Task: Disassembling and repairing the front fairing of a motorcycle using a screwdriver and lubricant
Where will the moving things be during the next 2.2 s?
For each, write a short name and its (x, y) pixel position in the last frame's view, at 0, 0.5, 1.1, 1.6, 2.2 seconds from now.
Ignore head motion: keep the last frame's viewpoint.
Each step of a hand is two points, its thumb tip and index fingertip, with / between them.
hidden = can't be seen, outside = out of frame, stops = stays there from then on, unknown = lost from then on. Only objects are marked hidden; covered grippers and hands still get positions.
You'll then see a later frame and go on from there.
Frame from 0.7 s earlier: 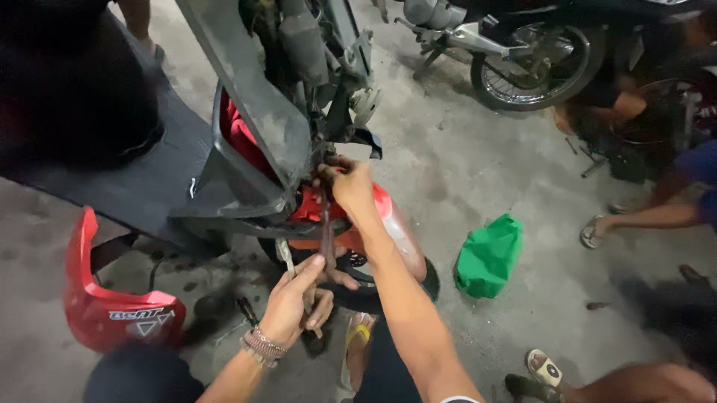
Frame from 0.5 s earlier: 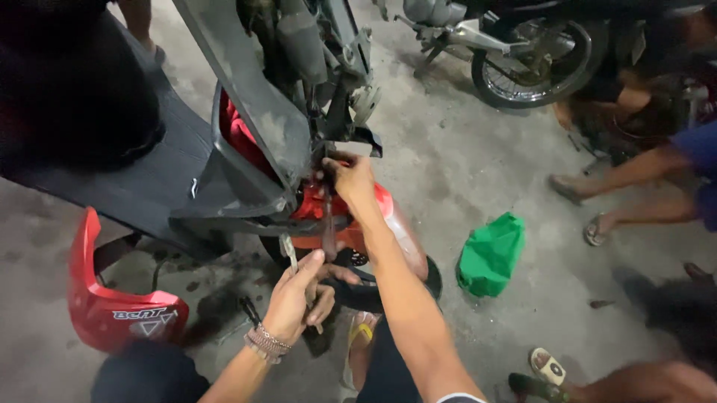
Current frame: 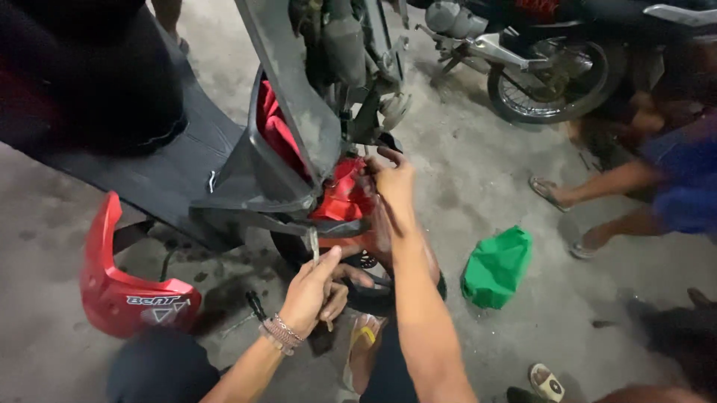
long screwdriver with dark red handle: (378, 207) (392, 224) (370, 251) (355, 244) (364, 248)
dirty paintbrush with pale handle: (320, 278) (327, 282) (349, 299) (352, 288) (354, 306)
long red tool with metal ends: hidden hidden hidden (581, 266) (538, 212)
left hand: (331, 247)/(359, 249) (341, 251)/(361, 264) (365, 294)/(369, 284) (345, 296)/(348, 284) (376, 295)/(364, 290)
right hand: (371, 159)/(374, 151) (367, 166)/(368, 166) (495, 228)/(500, 209) (525, 276)/(526, 283) (565, 259)/(569, 253)

